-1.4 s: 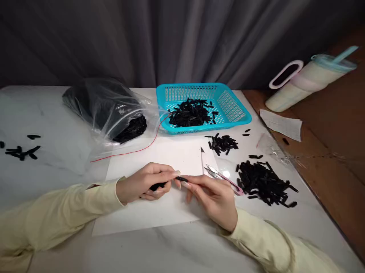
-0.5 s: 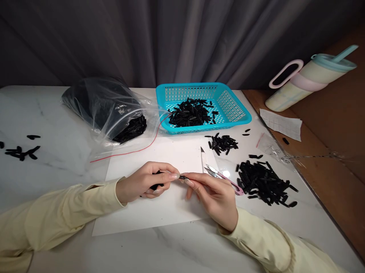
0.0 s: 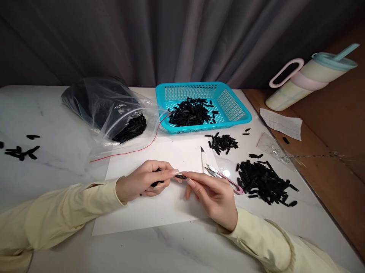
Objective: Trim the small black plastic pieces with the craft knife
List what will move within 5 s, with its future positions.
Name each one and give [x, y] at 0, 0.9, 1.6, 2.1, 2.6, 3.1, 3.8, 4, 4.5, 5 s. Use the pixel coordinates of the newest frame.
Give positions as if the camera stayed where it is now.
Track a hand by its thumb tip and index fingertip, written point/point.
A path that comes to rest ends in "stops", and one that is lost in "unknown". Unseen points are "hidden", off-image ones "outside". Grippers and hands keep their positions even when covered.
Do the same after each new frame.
small black plastic piece: [181, 177] [196, 153] hidden hidden hidden hidden hidden hidden hidden hidden
left hand: [176, 171]/[173, 182] [174, 160]/[177, 176] [170, 154]/[172, 176] [181, 174]/[181, 185] [181, 177]/[181, 188] [180, 175]/[180, 187] [179, 174]/[179, 188] [179, 173]/[179, 187] [180, 175]/[179, 187] [179, 177]/[176, 185]
right hand: [190, 181]/[181, 175] [207, 160]/[197, 152] [169, 174]/[160, 174] [188, 183]/[183, 181] [189, 183]/[185, 180] [191, 182]/[187, 179] [189, 182]/[187, 178] stops

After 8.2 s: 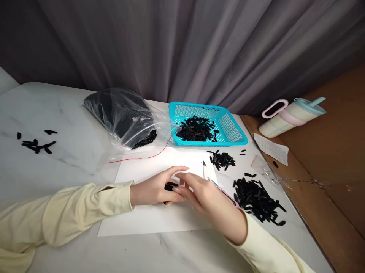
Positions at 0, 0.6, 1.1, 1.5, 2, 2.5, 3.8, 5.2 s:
left hand: [186, 199]/[189, 172] [187, 195]/[194, 187] [185, 191]/[189, 197] [186, 187]/[185, 197] [185, 188]/[188, 194] [184, 190]/[190, 192] [183, 190]/[192, 189] [182, 198]/[189, 170]
right hand: [180, 188]/[174, 183] [200, 191]/[194, 196] [197, 192]/[193, 204] [198, 190]/[192, 206] [195, 189]/[191, 204] [195, 189]/[191, 202] [195, 194]/[191, 194] [176, 191]/[164, 194]

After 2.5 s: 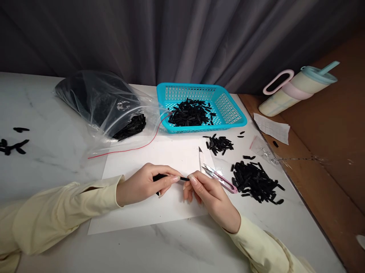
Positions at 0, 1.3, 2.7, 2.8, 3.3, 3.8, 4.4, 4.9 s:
handful of black plastic pieces: [159, 179] [159, 180] [162, 181] [162, 180] [165, 187] [157, 191] stops
small black plastic piece: hidden hidden hidden hidden [171, 187] [187, 185] [182, 183] [182, 183]
left hand: [177, 179]/[184, 181] [176, 179]/[187, 177] [176, 188]/[183, 157] [176, 188]/[183, 158] [180, 197]/[188, 167] [181, 181]/[182, 195] [179, 177]/[177, 192] [179, 178]/[177, 193]
right hand: [189, 177]/[186, 191] [189, 182]/[186, 182] [167, 182]/[155, 185] [168, 179]/[155, 183] [172, 184]/[174, 190] [207, 185]/[190, 189] [190, 184]/[183, 185] [187, 185]/[182, 187]

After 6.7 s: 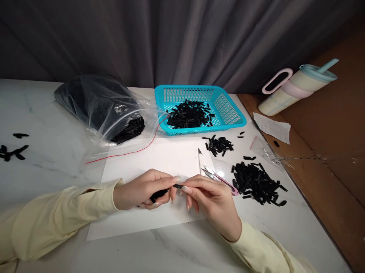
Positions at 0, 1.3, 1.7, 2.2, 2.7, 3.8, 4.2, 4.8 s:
white-handled craft knife: [201, 171] [201, 171] [201, 186] [249, 158] [229, 161] [210, 154] [205, 153] [197, 154]
handful of black plastic pieces: [159, 195] [157, 189] stops
small black plastic piece: [179, 186] [176, 183] [176, 183] [176, 184] [176, 182] [175, 181] [174, 179] [174, 183]
left hand: [179, 177]/[171, 200] [178, 176]/[164, 195] [177, 176]/[163, 195] [177, 177]/[161, 195] [177, 176]/[165, 195] [176, 174]/[165, 193] [174, 173]/[163, 191] [174, 177]/[162, 194]
right hand: [186, 187]/[180, 190] [233, 173]/[215, 161] [207, 172]/[196, 166] [223, 162]/[220, 174] [199, 174]/[203, 181] [179, 175]/[184, 180] [181, 172]/[185, 178] [181, 173]/[184, 180]

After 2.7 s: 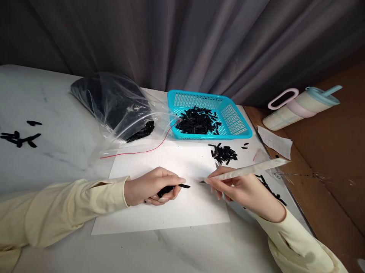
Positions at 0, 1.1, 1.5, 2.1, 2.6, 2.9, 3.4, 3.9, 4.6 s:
white-handled craft knife: [244, 171] [235, 164] [230, 162] [218, 162] [214, 165] [284, 198] [233, 269] outside [221, 254]
handful of black plastic pieces: [165, 190] [165, 189] [164, 188] [163, 190] [162, 194] [167, 185] hidden hidden [155, 172]
left hand: [185, 180]/[173, 197] [183, 177]/[173, 195] [182, 176]/[170, 193] [182, 180]/[170, 196] [184, 184]/[166, 200] [187, 174]/[174, 190] [278, 190]/[257, 188] [296, 204]/[279, 197] [174, 151]/[165, 164]
right hand: [207, 180]/[210, 187] [191, 179]/[193, 185] [193, 176]/[195, 182] [192, 177]/[194, 185] [194, 181]/[196, 188] [218, 181]/[212, 179] [196, 216]/[193, 207] [195, 223]/[191, 216] [204, 191]/[190, 180]

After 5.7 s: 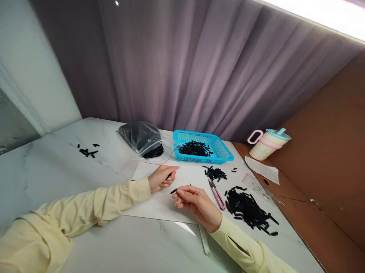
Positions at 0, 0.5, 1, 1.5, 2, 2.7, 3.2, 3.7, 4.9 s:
handful of black plastic pieces: [168, 177] [165, 192] [166, 194] [166, 194] [165, 194] [163, 197] stops
small black plastic piece: [174, 191] [180, 190] [178, 195] [177, 195] [177, 198] [178, 196] [178, 194] [179, 196] [181, 194]
left hand: [182, 167]/[172, 176] [182, 195]/[172, 204] [181, 200]/[170, 207] [180, 201]/[168, 207] [181, 203]/[169, 210] [181, 191]/[168, 206] [181, 191]/[168, 201] [181, 193]/[169, 204] [181, 191]/[174, 200]
right hand: [178, 191]/[173, 196] [185, 190]/[182, 191] [184, 196]/[181, 194] [181, 203]/[178, 196] [181, 202]/[178, 199] [182, 197]/[179, 199] [182, 197]/[178, 199] [181, 198]/[179, 200] [183, 197]/[182, 191]

